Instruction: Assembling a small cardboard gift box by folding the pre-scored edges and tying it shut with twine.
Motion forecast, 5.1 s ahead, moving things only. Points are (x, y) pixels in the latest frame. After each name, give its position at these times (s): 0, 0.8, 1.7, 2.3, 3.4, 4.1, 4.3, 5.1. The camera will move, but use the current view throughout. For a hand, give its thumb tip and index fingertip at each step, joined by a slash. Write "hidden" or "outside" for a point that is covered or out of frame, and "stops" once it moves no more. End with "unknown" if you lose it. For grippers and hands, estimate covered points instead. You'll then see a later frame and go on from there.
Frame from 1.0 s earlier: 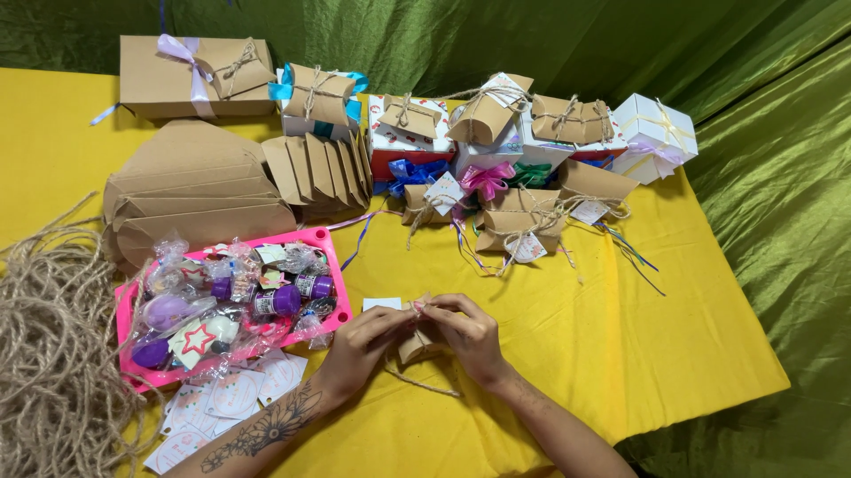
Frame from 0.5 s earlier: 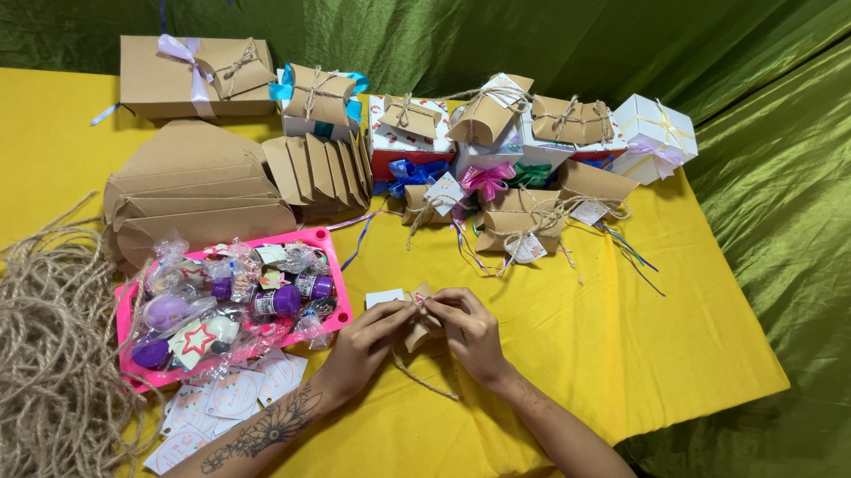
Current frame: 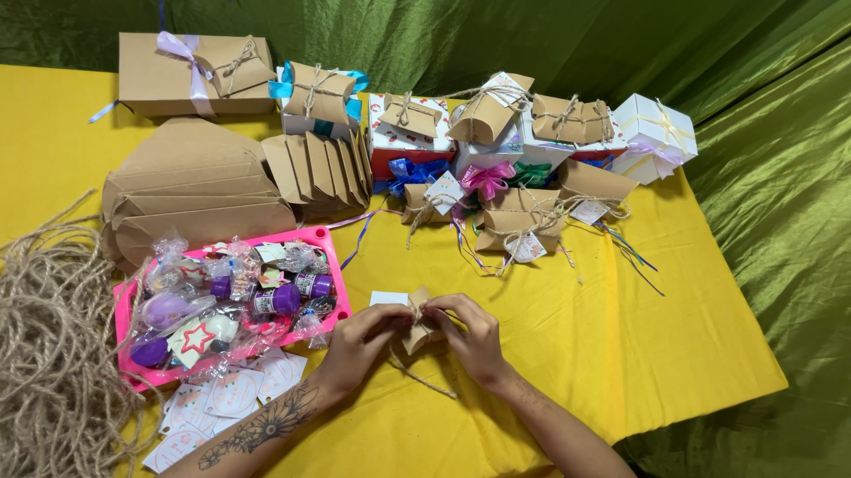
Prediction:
small brown pillow gift box: (419, 325) (415, 338) (417, 332) (414, 329) (437, 294) (422, 294) (432, 277) (414, 283)
white paper gift tag: (388, 300) (388, 296) (390, 293) (387, 293) (405, 299) (399, 314) (410, 297) (413, 315)
piece of jute twine: (416, 316) (414, 317) (416, 317) (408, 324) (428, 287) (427, 298) (430, 286) (421, 294)
left hand: (401, 330)/(408, 312) (404, 320)/(406, 306) (402, 324)/(414, 307) (403, 320)/(402, 317) (398, 312)/(402, 301) (407, 321)/(398, 297) (400, 311)/(395, 299) (411, 327)/(388, 272)
right hand: (435, 313)/(430, 305) (421, 327)/(416, 316) (433, 314)/(425, 311) (425, 326)/(418, 321) (460, 278)/(461, 276) (438, 304)/(452, 286) (441, 296)/(460, 278) (433, 306)/(447, 286)

